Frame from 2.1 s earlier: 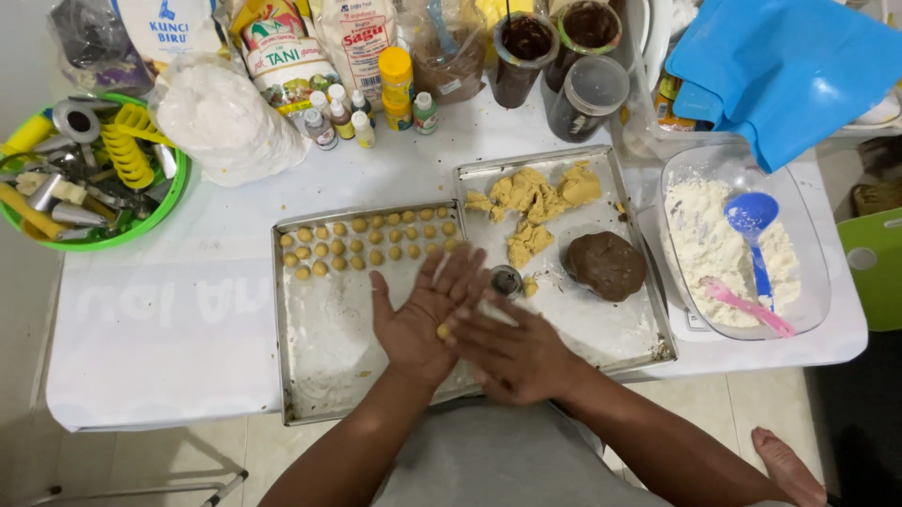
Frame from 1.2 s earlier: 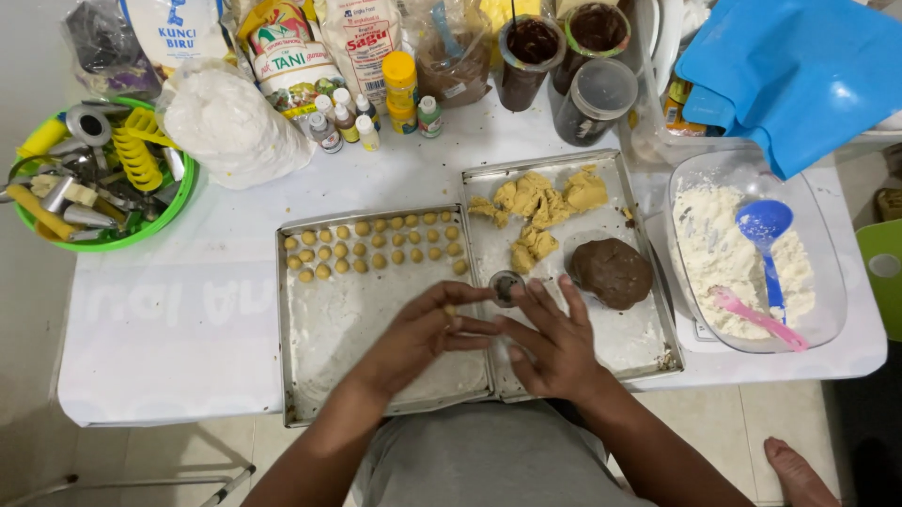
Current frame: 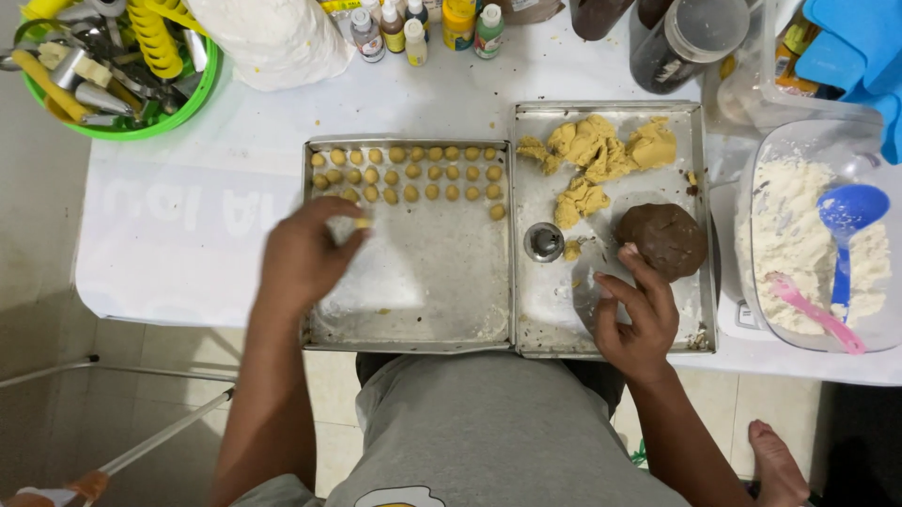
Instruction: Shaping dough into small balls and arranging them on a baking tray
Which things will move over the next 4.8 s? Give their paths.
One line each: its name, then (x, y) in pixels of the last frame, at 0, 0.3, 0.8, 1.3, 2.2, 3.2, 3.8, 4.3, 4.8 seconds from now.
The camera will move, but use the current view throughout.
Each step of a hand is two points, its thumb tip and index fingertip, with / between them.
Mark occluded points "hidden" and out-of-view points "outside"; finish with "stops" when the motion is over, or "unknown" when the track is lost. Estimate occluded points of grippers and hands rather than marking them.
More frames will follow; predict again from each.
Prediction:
small yellow dough ball: (362, 223) (469, 226) (476, 216) stops
small yellow dough ball: (571, 251) (571, 251) (571, 251) (572, 253) (563, 283) (552, 285) (551, 295) hidden hidden
left hand: (366, 238)/(365, 214) (461, 233)/(468, 222) (468, 234)/(473, 215) (480, 238)/(485, 217) (546, 299)/(560, 284) (544, 295)/(553, 280) (551, 308)/(551, 252) (419, 225)/(496, 200) (403, 223)/(487, 202)
right hand: (616, 290)/(597, 278) (617, 292)/(597, 280) (609, 287)/(588, 277) (566, 267)/(576, 246) (565, 286)/(564, 269) (561, 288)/(555, 267) (552, 290)/(541, 273) (458, 327)/(443, 284) (479, 314)/(465, 276)

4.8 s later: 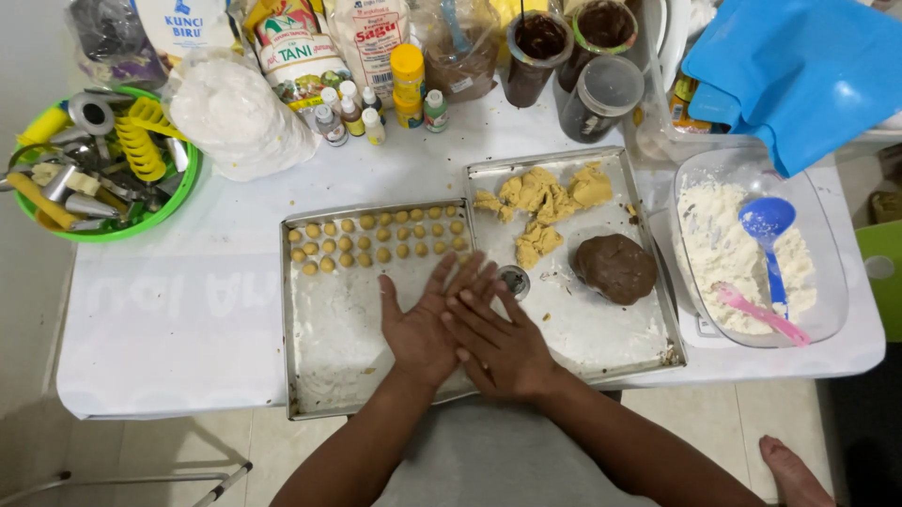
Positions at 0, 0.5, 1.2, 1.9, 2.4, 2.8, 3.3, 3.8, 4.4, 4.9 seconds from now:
left hand: (378, 282)/(453, 253) (380, 276)/(451, 253) (391, 272)/(466, 259) (391, 271)/(461, 261) (430, 319)/(438, 304) (415, 294)/(430, 271) (417, 281)/(418, 266) (416, 277)/(416, 265) (464, 298)/(464, 289) (476, 325)/(479, 313)
right hand: (458, 357)/(441, 322) (464, 375)/(439, 340) (462, 379)/(433, 354) (460, 369)/(435, 343) (500, 345)/(483, 334) (501, 337)/(481, 340) (497, 337)/(480, 342) (560, 311)/(550, 312) (552, 314)/(547, 305) (538, 257)/(522, 245)

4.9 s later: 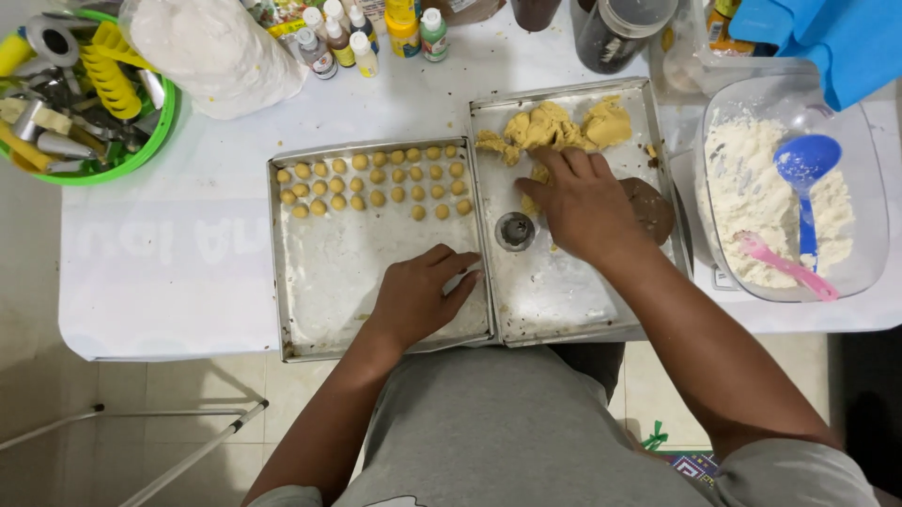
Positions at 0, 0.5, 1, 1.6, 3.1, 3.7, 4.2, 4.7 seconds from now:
small yellow dough ball: hidden hidden hidden hidden (538, 262) (538, 262) (542, 260) (534, 281)
small yellow dough piece: hidden (546, 213) (536, 230) (541, 228) (528, 253) (524, 227) (513, 223) (513, 223)
round metal dough cutter: (514, 231) (514, 231) (514, 231) (571, 254) (559, 241) (586, 254) (597, 262) (557, 276)
left hand: (475, 272)/(479, 259) (487, 275)/(495, 264) (492, 269)/(500, 258) (513, 246)/(532, 236) (515, 264)/(520, 247) (512, 236)/(519, 221) (533, 269)/(534, 256) (526, 287)/(530, 261)
right hand: (545, 200)/(528, 187) (558, 234)/(563, 228) (537, 245)/(529, 213) (585, 256)/(597, 247) (564, 251)/(562, 217) (597, 267)/(596, 232) (592, 274)/(623, 238) (547, 292)/(554, 263)

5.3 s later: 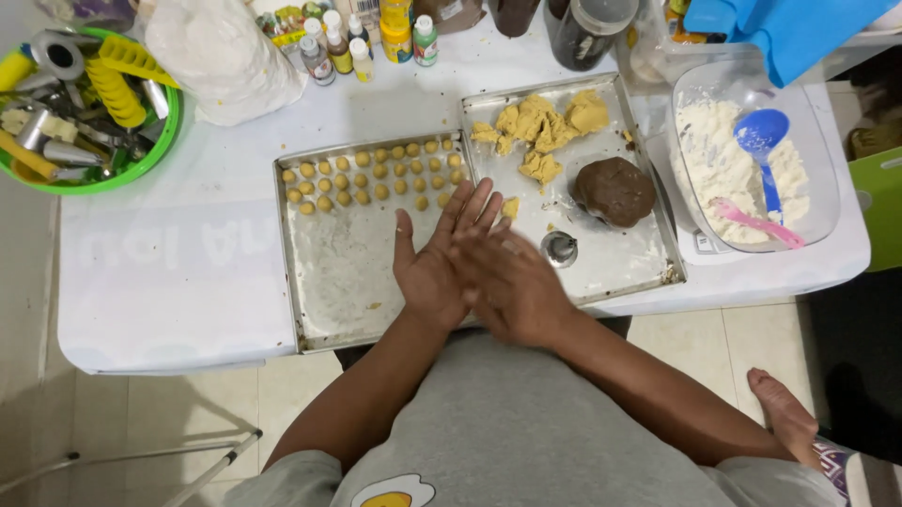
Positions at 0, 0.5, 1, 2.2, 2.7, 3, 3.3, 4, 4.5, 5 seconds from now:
small yellow dough ball: hidden hidden hidden hidden (460, 262) (422, 253) (378, 244) (300, 226) (354, 214) (406, 202)
left hand: (405, 211)/(475, 183) (401, 205)/(483, 175) (376, 211)/(453, 168) (360, 219)/(428, 180) (392, 229)/(474, 200) (401, 220)/(479, 192) (404, 208)/(477, 189) (305, 236)/(313, 218) (375, 218)/(389, 205) (399, 217)/(400, 200)
right hand: (464, 282)/(449, 254) (467, 296)/(444, 255) (477, 282)/(452, 246) (471, 322)/(437, 288) (477, 293)/(449, 259) (473, 308)/(446, 270) (475, 298)/(445, 251) (572, 266)/(548, 256) (570, 256)/(548, 256) (575, 249)/(554, 247)

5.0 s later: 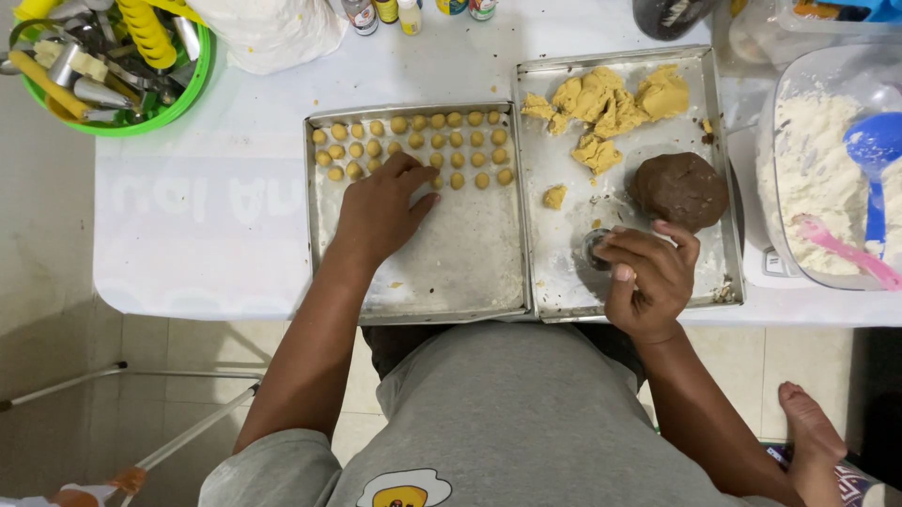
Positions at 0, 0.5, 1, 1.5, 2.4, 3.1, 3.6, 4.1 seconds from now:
small yellow dough piece: (554, 197) (554, 197) (554, 197) (553, 209) (555, 210) (554, 211) (554, 212) (561, 215)
round metal dough cutter: (600, 249) (612, 253) (616, 261) (582, 200) (576, 187) (553, 207) (584, 184) (596, 188)
left hand: (428, 197)/(431, 178) (515, 215)/(513, 196) (546, 213)/(543, 194) (541, 214)/(546, 202) (542, 210)/(541, 198) (535, 209)/(536, 206) (536, 206)/(544, 197) (548, 223)/(551, 206)
right hand: (619, 264)/(594, 256) (603, 256)/(610, 228) (620, 270)/(630, 252) (588, 210)/(602, 201) (594, 187)/(602, 192) (563, 225)/(567, 219) (600, 195)/(606, 186) (625, 194)/(620, 185)

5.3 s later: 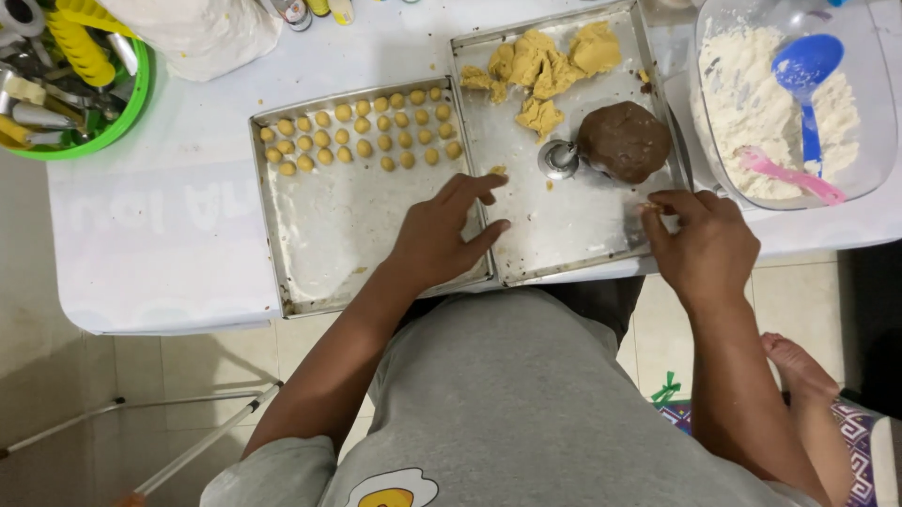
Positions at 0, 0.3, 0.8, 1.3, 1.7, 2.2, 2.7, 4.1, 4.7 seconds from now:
small yellow dough piece: (648, 207) (622, 224) (509, 207) (535, 195) (537, 195) (551, 201) hidden hidden hidden
left hand: (505, 227)/(504, 183) (479, 229)/(478, 191) (470, 211)/(473, 185) (528, 196)/(536, 178) (535, 201)/(543, 191) (537, 199)/(530, 152) (399, 132)/(482, 87) (384, 124)/(472, 62) (486, 217)/(470, 217)
right hand: (642, 211)/(651, 198) (628, 226)/(627, 206) (516, 205)/(509, 195) (546, 192)/(531, 192) (547, 202)/(538, 193) (556, 207)/(544, 190) (488, 249)/(468, 192) (493, 253)/(465, 221) (579, 191)/(586, 162)

